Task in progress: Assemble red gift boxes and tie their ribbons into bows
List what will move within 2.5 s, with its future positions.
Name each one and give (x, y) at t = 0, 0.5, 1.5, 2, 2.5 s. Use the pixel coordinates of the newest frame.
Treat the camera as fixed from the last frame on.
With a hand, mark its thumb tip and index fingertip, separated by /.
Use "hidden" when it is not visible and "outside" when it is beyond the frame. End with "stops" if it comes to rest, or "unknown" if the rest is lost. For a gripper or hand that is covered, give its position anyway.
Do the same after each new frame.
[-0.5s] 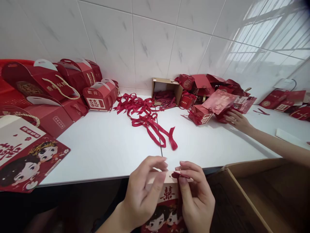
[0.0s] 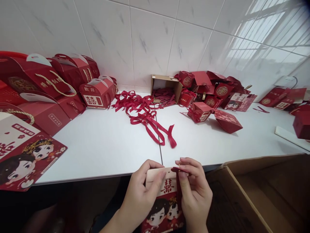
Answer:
cream and red gift box with cartoon couple: (162, 202) (165, 199) (180, 190) (172, 199) (162, 210)
dark red handle strap: (178, 183) (173, 188) (185, 190) (167, 198) (141, 209)
left hand: (165, 171)/(162, 174) (164, 169)/(163, 177) (182, 195)/(172, 176) unknown
right hand: (181, 173)/(179, 170) (174, 179)/(169, 179) (188, 188)/(197, 190) unknown

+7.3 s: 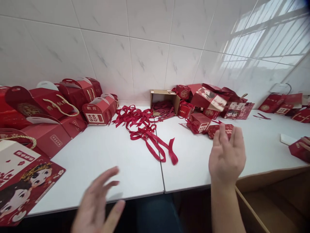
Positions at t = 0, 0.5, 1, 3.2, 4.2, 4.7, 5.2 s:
cream and red gift box with cartoon couple: (209, 99) (204, 111) stops
cream and red gift box with cartoon couple: (23, 179) (23, 179) hidden hidden (132, 150) stops
bunch of dark red handle straps: hidden hidden hidden (165, 125) (172, 134) (174, 142) (174, 142)
dark red handle strap: hidden hidden hidden hidden hidden (183, 129) (164, 175)
right hand: (220, 137)/(232, 124) (195, 160)/(196, 154) (193, 160)/(193, 154) (163, 118)/(164, 116) (190, 150)/(188, 148) (198, 153)/(196, 150) (186, 193)/(190, 191)

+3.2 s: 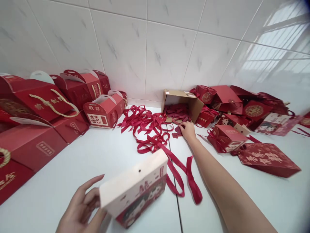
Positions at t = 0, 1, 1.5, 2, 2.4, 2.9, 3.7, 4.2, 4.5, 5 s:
bunch of dark red handle straps: (178, 131) (191, 149) (193, 160) stops
dark red handle strap: hidden hidden (221, 157) outside outside outside outside outside outside outside
right hand: (178, 124)/(179, 122) (233, 194)/(226, 185) (251, 206)/(241, 194) outside unknown

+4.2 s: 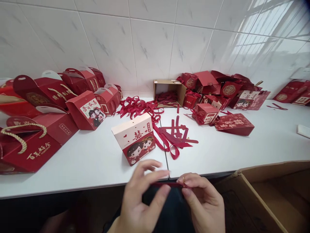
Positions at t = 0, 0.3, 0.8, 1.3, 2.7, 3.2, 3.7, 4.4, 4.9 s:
cream and red gift box with cartoon couple: (135, 138) (135, 138) (135, 138) (160, 165) (162, 172) (162, 174) (166, 177) outside outside
dark red handle strap: (169, 184) (161, 195) (162, 195) (165, 179) (160, 173) (157, 182) (163, 182) hidden hidden
small gold fastener: (184, 182) (184, 187) (183, 189) (177, 173) hidden (166, 165) (173, 170) outside outside
left hand: (160, 182)/(165, 172) (131, 139)/(108, 120) (132, 132)/(114, 115) (153, 157)/(134, 132) (156, 163)/(157, 165) (157, 169)/(159, 172) (161, 182)/(154, 159) unknown
right hand: (184, 190)/(187, 190) (182, 192)/(186, 191) (182, 194)/(186, 192) (176, 179)/(180, 183) (166, 169)/(164, 167) (169, 168)/(184, 159) (175, 172)/(186, 172) outside unknown

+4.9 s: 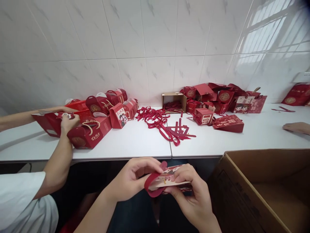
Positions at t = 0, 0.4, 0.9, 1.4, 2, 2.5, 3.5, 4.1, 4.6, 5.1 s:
cream and red gift box with cartoon couple: (172, 179) (172, 180) (167, 191) (167, 187) (168, 123) (162, 105) (159, 105) (157, 108) (176, 96) (199, 93)
dark red handle strap: (151, 183) (150, 182) (143, 187) (146, 179) (140, 105) (143, 92) (145, 96) (148, 91) (179, 77) hidden
red gift box with bride and groom picture: (119, 116) (119, 116) (119, 116) (119, 116) (119, 116) (119, 116) (119, 116) (119, 116) (119, 116) (128, 104)
left hand: (158, 178)/(164, 172) (160, 177)/(164, 174) (150, 184)/(156, 185) (146, 173)/(153, 177) (146, 103)/(148, 100) (147, 89)/(149, 88) (144, 90)/(150, 91) (147, 91)/(147, 78) (123, 101)/(115, 97) (124, 96)/(119, 87)
right hand: (168, 186)/(177, 186) (169, 184)/(175, 185) (158, 188)/(163, 187) (153, 181)/(155, 181) (151, 105)/(156, 102) (152, 90)/(156, 87) (152, 93)/(156, 90) (151, 92)/(151, 92) (174, 87)/(176, 91) (168, 83)/(172, 78)

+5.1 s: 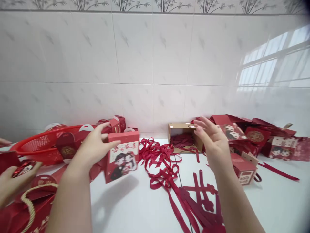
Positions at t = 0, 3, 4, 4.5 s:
red gift box with bride and groom picture: (122, 156) (129, 143) (137, 154) (137, 154)
small gold fastener: hidden hidden (172, 190) (185, 155)
left hand: (118, 140)/(113, 124) (131, 126)/(129, 127) (163, 190)/(172, 194) (179, 152)/(182, 152)
right hand: (198, 128)/(201, 117) (219, 194)/(219, 197) (178, 187)/(173, 197) (189, 157)/(187, 158)

